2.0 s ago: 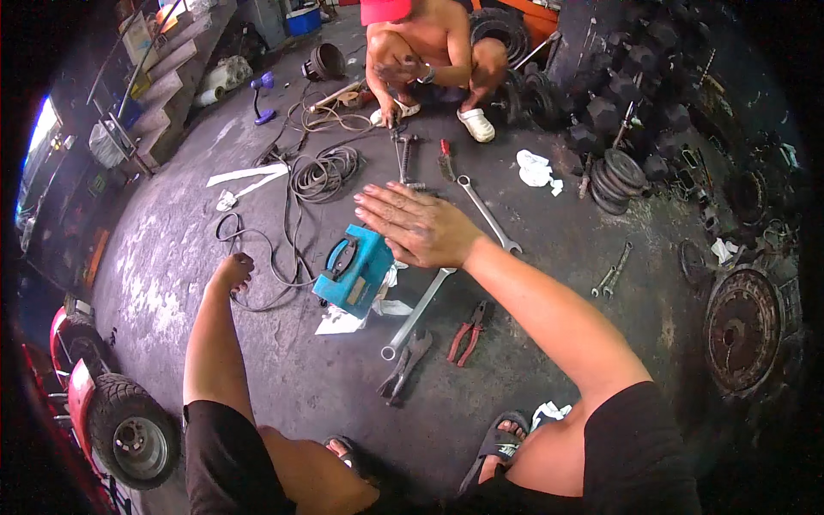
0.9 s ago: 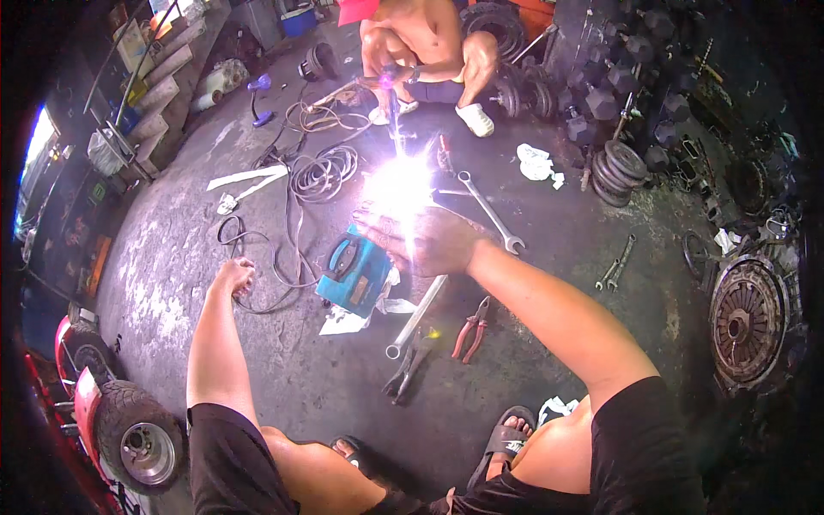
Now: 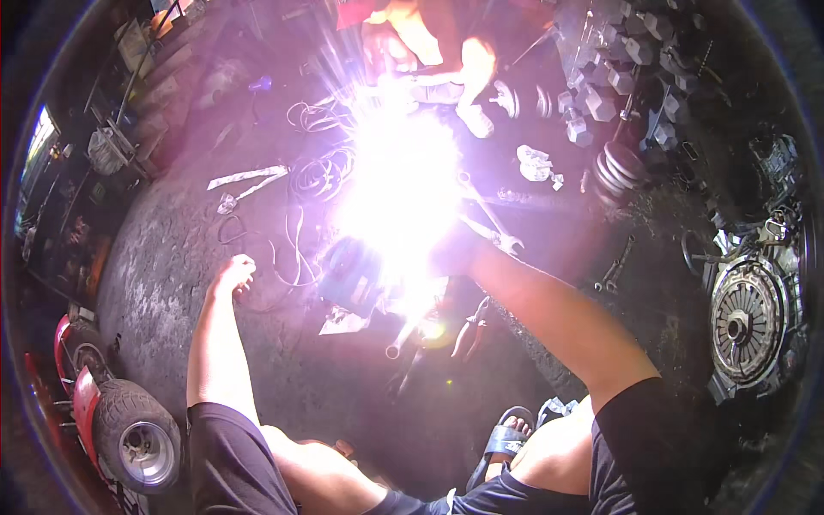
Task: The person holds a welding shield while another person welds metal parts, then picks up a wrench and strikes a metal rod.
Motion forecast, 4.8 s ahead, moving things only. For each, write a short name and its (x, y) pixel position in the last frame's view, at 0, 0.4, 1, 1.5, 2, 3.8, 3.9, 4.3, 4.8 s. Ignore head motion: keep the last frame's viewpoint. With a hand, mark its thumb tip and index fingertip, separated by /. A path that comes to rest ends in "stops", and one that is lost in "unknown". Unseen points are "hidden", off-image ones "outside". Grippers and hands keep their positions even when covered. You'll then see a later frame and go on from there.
right hand: (405, 257)/(383, 235) (402, 262)/(390, 246) (413, 255)/(416, 249) (410, 262)/(406, 251) (407, 261)/(416, 252) (404, 275)/(401, 240) (404, 276)/(401, 241) (404, 279)/(400, 243) (416, 251)/(416, 239)

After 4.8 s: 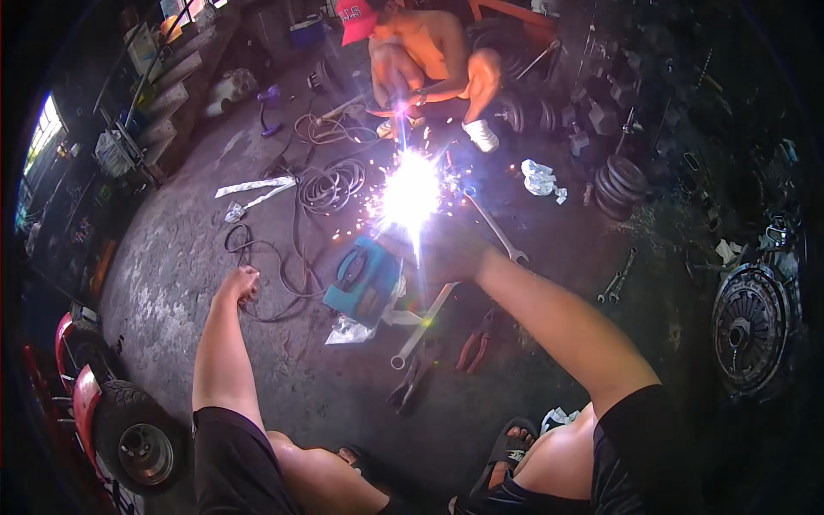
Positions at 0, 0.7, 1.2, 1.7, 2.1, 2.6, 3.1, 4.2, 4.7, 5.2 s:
right hand: (423, 259)/(423, 247) (444, 267)/(438, 253) (419, 261)/(411, 243) (421, 258)/(417, 244) (411, 261)/(401, 243) (417, 260)/(408, 242) (397, 278)/(374, 255) (412, 254)/(398, 238) (429, 243)/(431, 241) (418, 253)/(423, 246)

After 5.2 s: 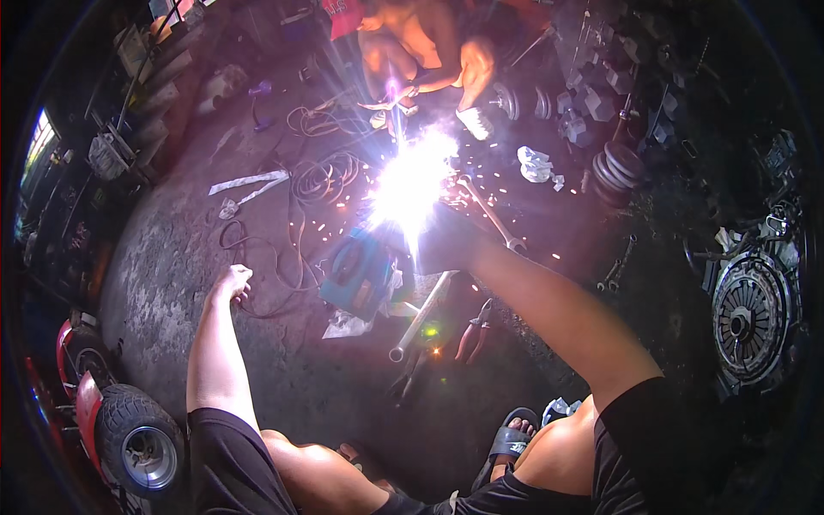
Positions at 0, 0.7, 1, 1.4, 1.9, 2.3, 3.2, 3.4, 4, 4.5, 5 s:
right hand: (411, 244)/(417, 236) (397, 249)/(375, 227) (405, 249)/(392, 230) (411, 246)/(408, 231) (401, 249)/(394, 233) (416, 245)/(415, 235) (410, 252)/(392, 226) (396, 249)/(367, 228) stops

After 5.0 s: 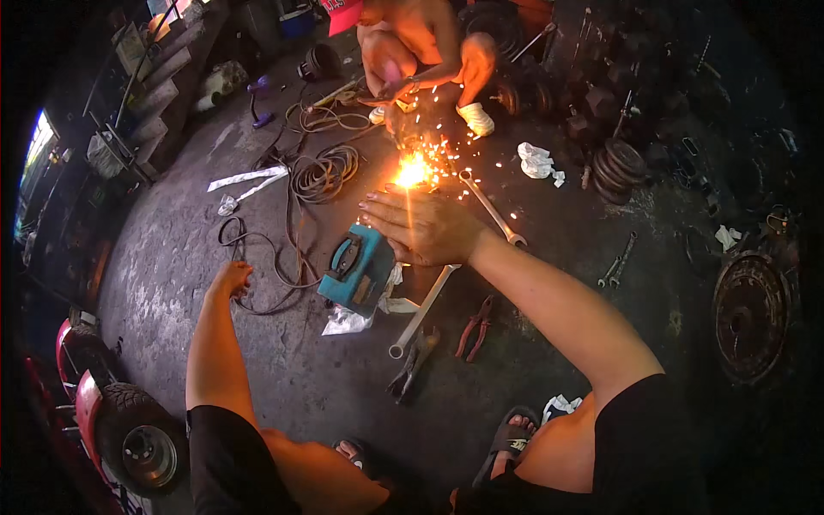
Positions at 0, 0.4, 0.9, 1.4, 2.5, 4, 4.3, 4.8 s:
left hand: (250, 269)/(250, 272) (250, 270)/(250, 273) (249, 273)/(249, 276) (237, 282)/(238, 280) (254, 270)/(254, 277) stops
right hand: (393, 245)/(372, 220) (391, 259)/(372, 235) (408, 267)/(405, 254) (544, 245)/(548, 240) (534, 236)/(537, 232) (521, 234)/(524, 229) (493, 213)/(485, 187) (386, 247)/(361, 224)

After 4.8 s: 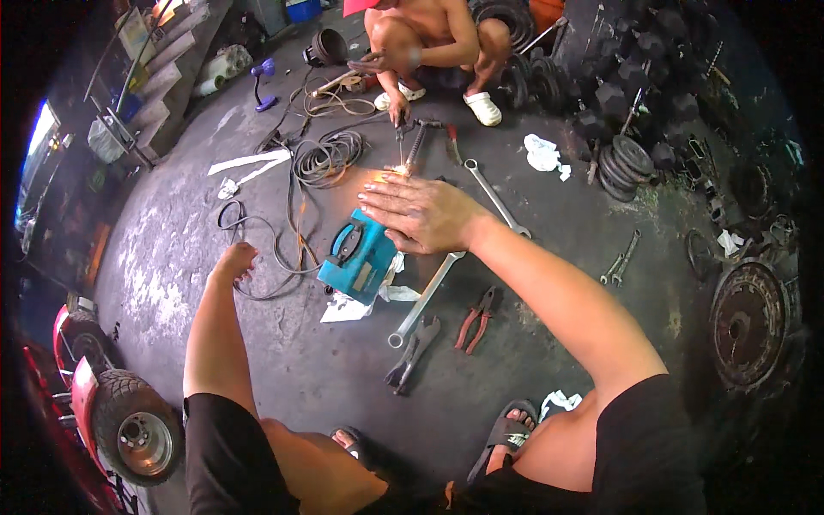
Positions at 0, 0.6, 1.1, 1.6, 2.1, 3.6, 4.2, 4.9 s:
right hand: (391, 232)/(366, 208) (387, 243)/(364, 219) (386, 260)/(366, 238) (385, 247)/(368, 222) (387, 250)/(369, 225) (387, 241)/(367, 217) stops

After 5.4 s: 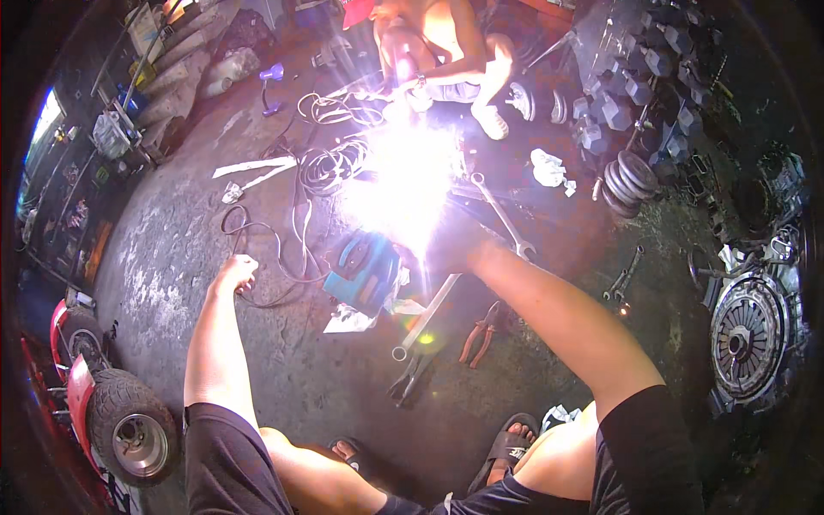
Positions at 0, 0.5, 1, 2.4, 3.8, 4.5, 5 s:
right hand: (400, 252)/(383, 226) (399, 250)/(377, 224) (399, 248)/(381, 222) (385, 300)/(366, 281) (394, 246)/(373, 221) (407, 232)/(383, 208) (409, 211)/(391, 187)

